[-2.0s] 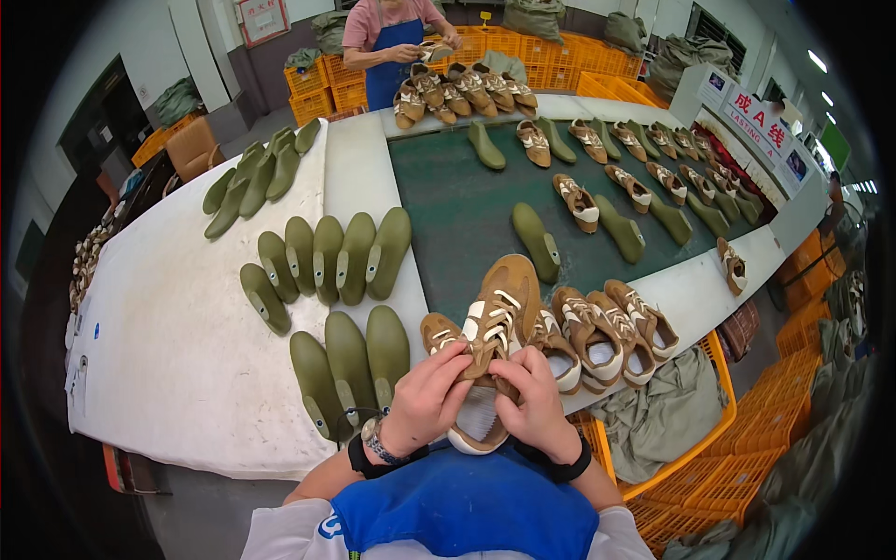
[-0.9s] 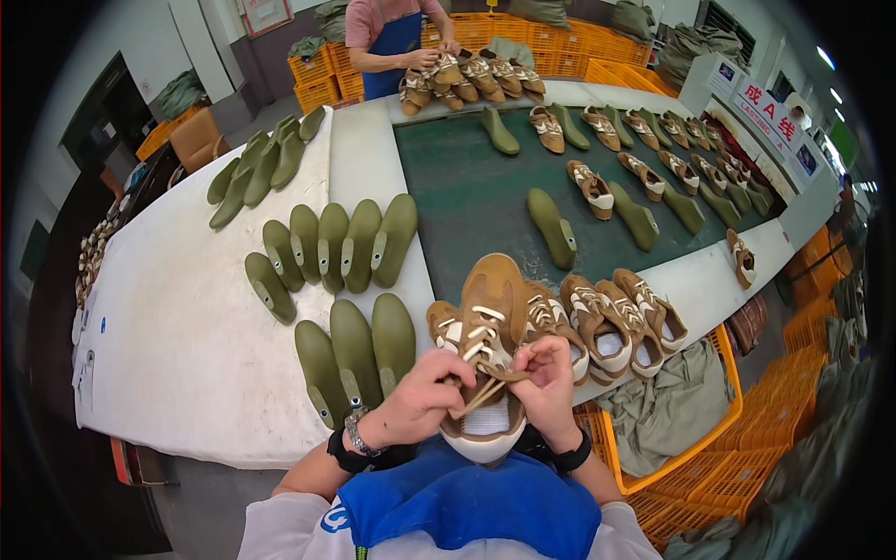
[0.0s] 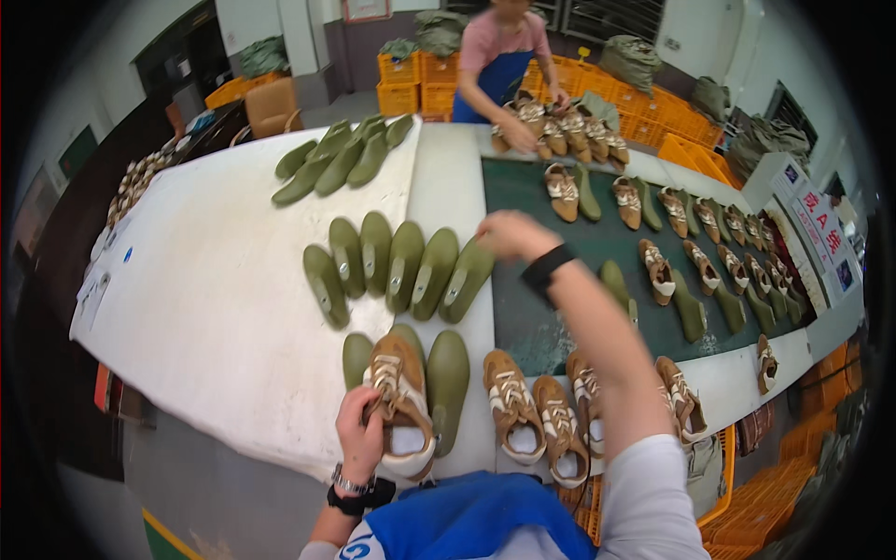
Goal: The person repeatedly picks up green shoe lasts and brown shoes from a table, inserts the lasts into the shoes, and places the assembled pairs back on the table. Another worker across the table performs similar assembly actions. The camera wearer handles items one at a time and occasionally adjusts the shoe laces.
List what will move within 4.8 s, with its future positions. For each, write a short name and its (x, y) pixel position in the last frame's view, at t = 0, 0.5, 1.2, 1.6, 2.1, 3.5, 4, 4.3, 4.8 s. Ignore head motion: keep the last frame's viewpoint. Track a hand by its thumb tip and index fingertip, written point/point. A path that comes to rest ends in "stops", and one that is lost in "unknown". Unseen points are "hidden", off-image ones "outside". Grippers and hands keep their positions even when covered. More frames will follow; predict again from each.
brown sneaker with white laces: (400, 403) (404, 387) (464, 369) (460, 344) (572, 276) (605, 272) stops
brown sneaker with white laces: (512, 406) (512, 406) (512, 406) (512, 406) (512, 406) (512, 406) (512, 406) (508, 400) (515, 368)
brown sneaker with white laces: (560, 430) (560, 430) (560, 430) (560, 430) (560, 430) (560, 430) (551, 413) (550, 427) (550, 427)
green shoe last: (469, 277) (493, 262) (529, 298) (560, 294) (560, 294) (550, 299) stops
left hand: (373, 411)/(375, 396) (371, 402)/(377, 388) (422, 378)/(433, 367) (429, 340)/(440, 333) (493, 338)/(496, 315) unknown
right hand: (483, 246)/(483, 244) (484, 274)/(482, 270) (518, 329)/(516, 327) (497, 329)/(494, 307) (568, 307)/(568, 298) (544, 325)/(542, 300) (539, 449)/(535, 433) (511, 456)/(509, 442) (518, 410)/(519, 390)

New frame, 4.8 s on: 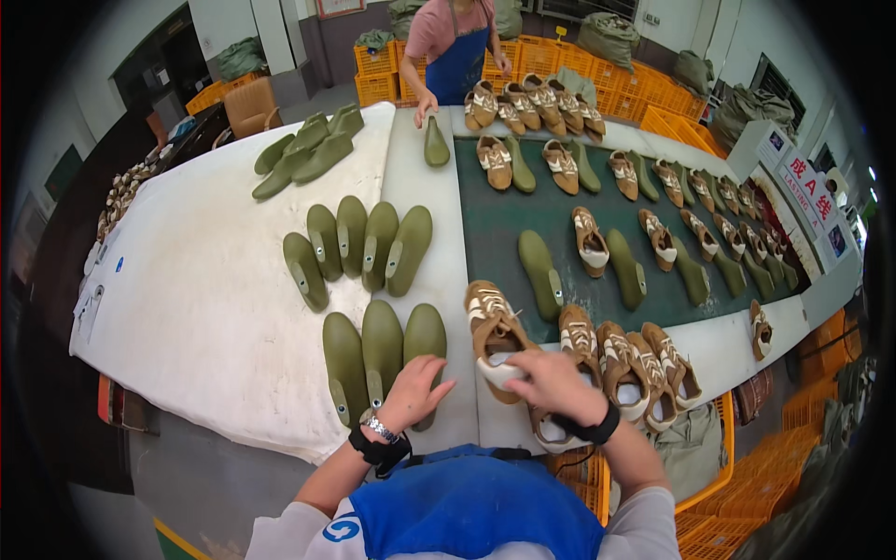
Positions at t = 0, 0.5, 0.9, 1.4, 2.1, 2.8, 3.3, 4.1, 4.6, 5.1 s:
brown sneaker with white laces: (498, 336) (507, 220) (505, 216) (529, 226) stops
brown sneaker with white laces: (554, 427) (554, 427) (554, 427) (554, 427) (554, 427) (526, 391) (517, 393) (508, 362) (505, 361) (519, 378)
brown sneaker with white laces: (578, 340) (578, 340) (578, 340) (578, 340) (578, 340) (578, 340) (571, 377) (561, 404) stops
green shoe last: (424, 350) (424, 350) (424, 350) (421, 358) (464, 356) stops
green shoe last: (382, 350) (382, 350) (382, 350) (382, 350) (427, 347) (425, 339) stops
green shoe last: (344, 367) (344, 367) (344, 367) (342, 361) (387, 355) (385, 344) stops
left hand: (452, 389)/(444, 365) (432, 394)/(433, 385) (433, 393)/(432, 385) (352, 374)/(326, 349) (401, 372)/(377, 343) (475, 429)/(493, 402) (458, 423)/(471, 399) (495, 391)/(499, 357) (488, 388)/(484, 364) (473, 381)/(477, 352)
right hand: (508, 385)/(507, 363) (510, 246)/(510, 239) (512, 257)/(507, 232) (407, 390)/(399, 356) (424, 381)/(434, 343) (530, 422)/(545, 398) (557, 420)/(560, 423) (514, 396)/(523, 378) (503, 405)/(503, 374) (501, 428)/(493, 421)

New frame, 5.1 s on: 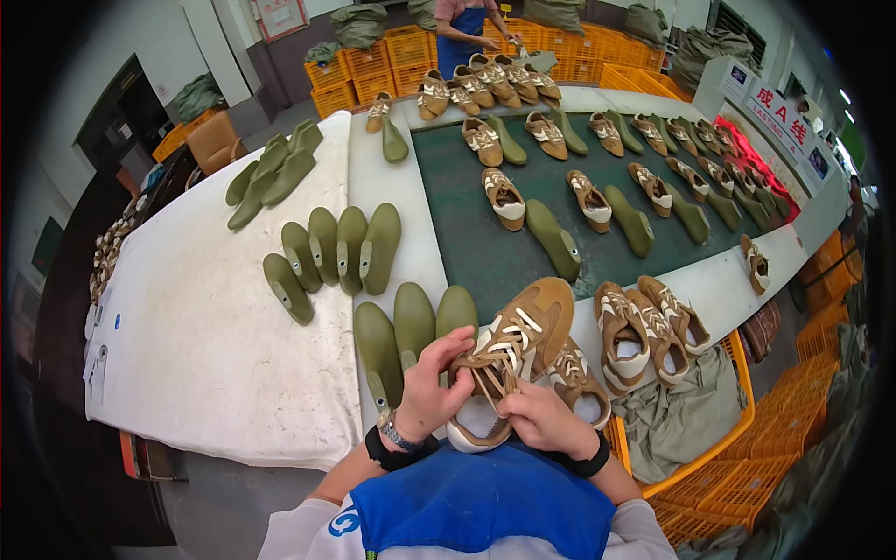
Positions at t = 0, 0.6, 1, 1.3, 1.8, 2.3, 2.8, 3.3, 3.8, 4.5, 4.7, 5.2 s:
brown sneaker with white laces: (512, 357) (458, 342) (480, 346) (492, 361) (488, 361) (488, 360) (487, 361) (487, 362) (503, 356) (539, 197) (478, 123) (458, 216)
left hand: (464, 369)/(460, 337) (441, 345)/(437, 323) (409, 372)/(395, 347) (416, 380)/(397, 362) (406, 366)/(398, 364) (398, 368)/(396, 365) (397, 368)/(396, 365) (398, 369)/(396, 367) (387, 369)/(387, 363) (394, 372)/(394, 369) stops
right hand: (504, 413)/(493, 407) (461, 422)/(461, 396) (475, 400)/(497, 380) (491, 416)/(494, 403) (487, 416)/(495, 405) (486, 416)/(493, 406) (484, 417)/(492, 407) (484, 419)/(492, 409) (475, 411)/(480, 410) (550, 223)/(556, 204) (495, 146)/(505, 136) (469, 249)/(473, 242)

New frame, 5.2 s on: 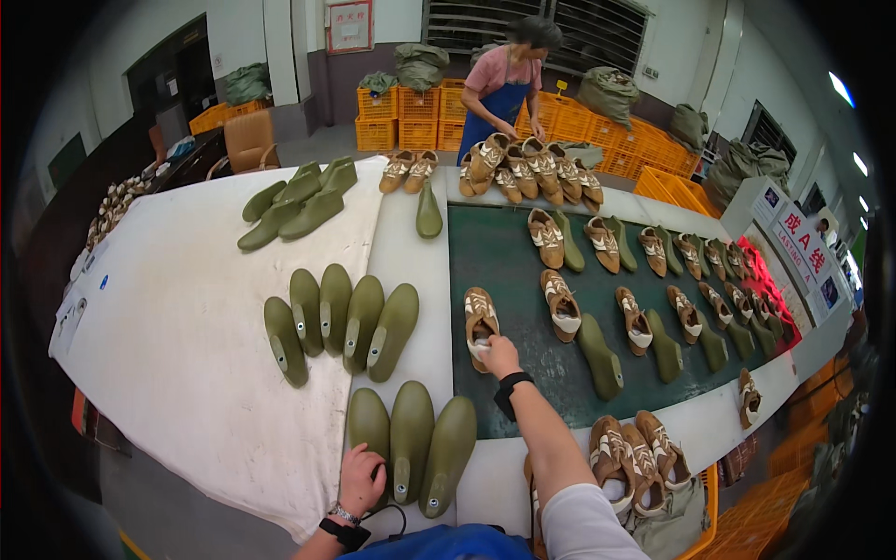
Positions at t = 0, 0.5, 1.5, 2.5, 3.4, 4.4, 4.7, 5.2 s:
brown sneaker with white laces: (482, 326) (469, 309) (494, 314) stops
green shoe last: (448, 455) (448, 455) (520, 366) (542, 370) stops
green shoe last: (410, 440) (410, 440) (410, 440) (410, 440) (410, 440) (454, 425) (454, 420) (458, 415)
green shoe last: (368, 431) (368, 431) (368, 431) (368, 431) (368, 431) (415, 442) (415, 439) (417, 435)
green shoe last: (392, 330) (392, 330) (392, 330) (392, 330) (392, 330) (392, 330) (392, 328) (381, 396)
green shoe last: (363, 323) (363, 323) (363, 323) (363, 323) (363, 323) (363, 323) (363, 306) (346, 380)
left hand: (381, 467)/(382, 463) (379, 469)/(381, 465) (378, 461)/(380, 457) (381, 454)/(382, 452) (382, 453)/(383, 450) (399, 391)/(390, 363) (390, 347)/(367, 330) (374, 425)/(352, 414)
right hand: (480, 352)/(486, 345) (477, 343)/(477, 323) (510, 397)/(508, 384) unknown

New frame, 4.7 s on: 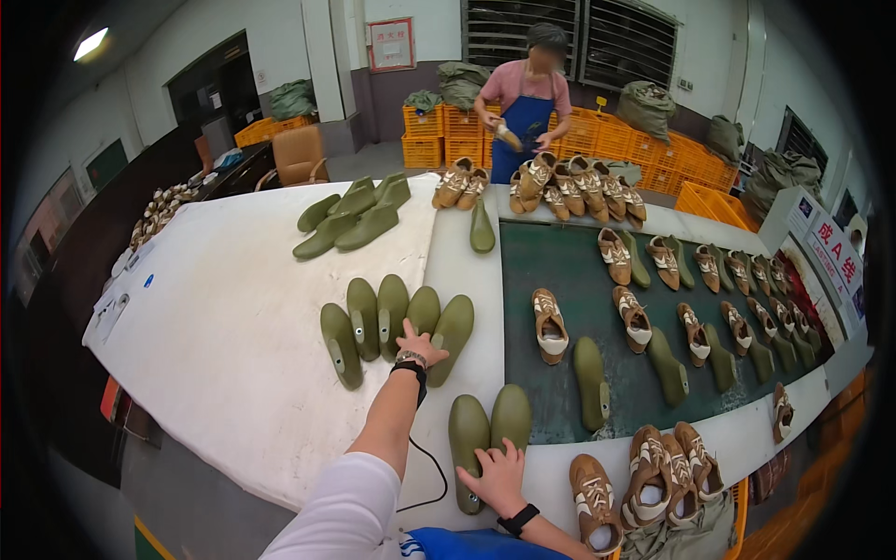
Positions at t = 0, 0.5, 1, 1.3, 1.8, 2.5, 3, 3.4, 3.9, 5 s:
green shoe last: (449, 337) (437, 403) (428, 439) stops
green shoe last: (421, 315) (403, 386) (390, 436) stops
green shoe last: (392, 315) (392, 315) (392, 315) (392, 315) (409, 315) (481, 321) (481, 321) (481, 321) (480, 321) (477, 345)
green shoe last: (364, 318) (364, 318) (364, 318) (361, 312) (381, 313) (443, 332) stops
green shoe last: (342, 344) (342, 344) (342, 344) (342, 344) (342, 344) (342, 344) (376, 325) (407, 338) stops
left hand: (446, 356)/(424, 340) (426, 432)/(404, 421) (376, 394)/(360, 362) (373, 327)/(347, 329) (381, 334)/(367, 331) (439, 335)/(421, 316) (389, 354)/(364, 315) (406, 337)/(399, 312) (484, 355)/(475, 339) (452, 478)/(462, 446)
right hand: (461, 470)/(479, 453) (463, 458)/(483, 444) (465, 458)/(484, 443) (464, 462)/(483, 447) (461, 464)/(480, 448) (453, 459)/(472, 444) (449, 457)/(468, 443) (448, 456)/(468, 441) (446, 454)/(466, 441) (506, 500)/(511, 478)

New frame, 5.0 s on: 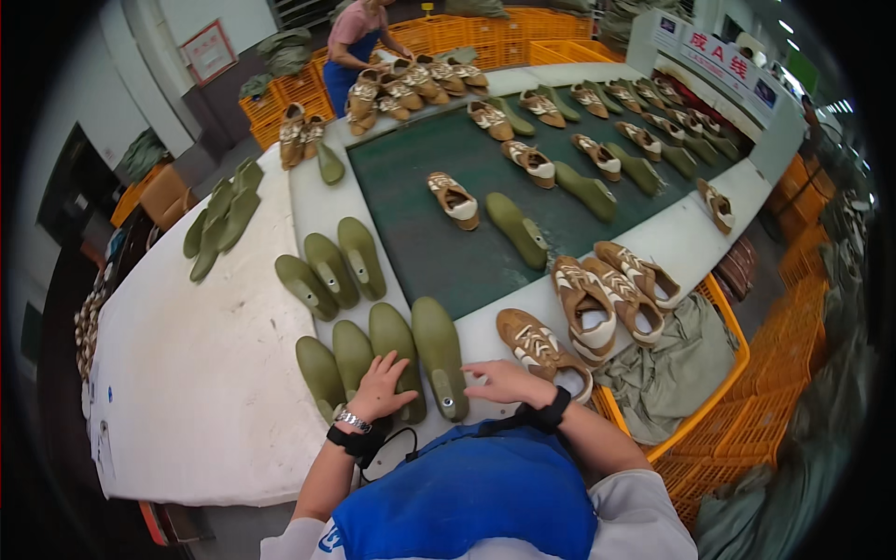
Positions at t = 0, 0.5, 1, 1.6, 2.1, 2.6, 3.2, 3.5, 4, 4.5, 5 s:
brown sneaker with white laces: (543, 353) (527, 338) (457, 355) (464, 389) (457, 374) (460, 360) (447, 341) (442, 347) (438, 352) (436, 357) (496, 335)
left hand: (412, 397)/(404, 361) (442, 393)/(443, 359) (461, 362)/(457, 332) (448, 367)/(444, 357) (440, 369)/(436, 354) (430, 366)/(418, 327) (421, 369)/(435, 341) (434, 381)/(443, 385) (407, 370)/(390, 328) (405, 377)/(391, 331) (411, 400)/(410, 367)
right hand: (471, 392)/(465, 368) (532, 367)/(540, 337) (460, 354)/(454, 339) (459, 364)/(461, 347) (467, 371)/(459, 356) (467, 381)/(461, 381) (463, 369)/(467, 344) (463, 376)/(472, 347) (463, 375)/(442, 361) (468, 378)/(446, 375) (532, 351)/(525, 329)

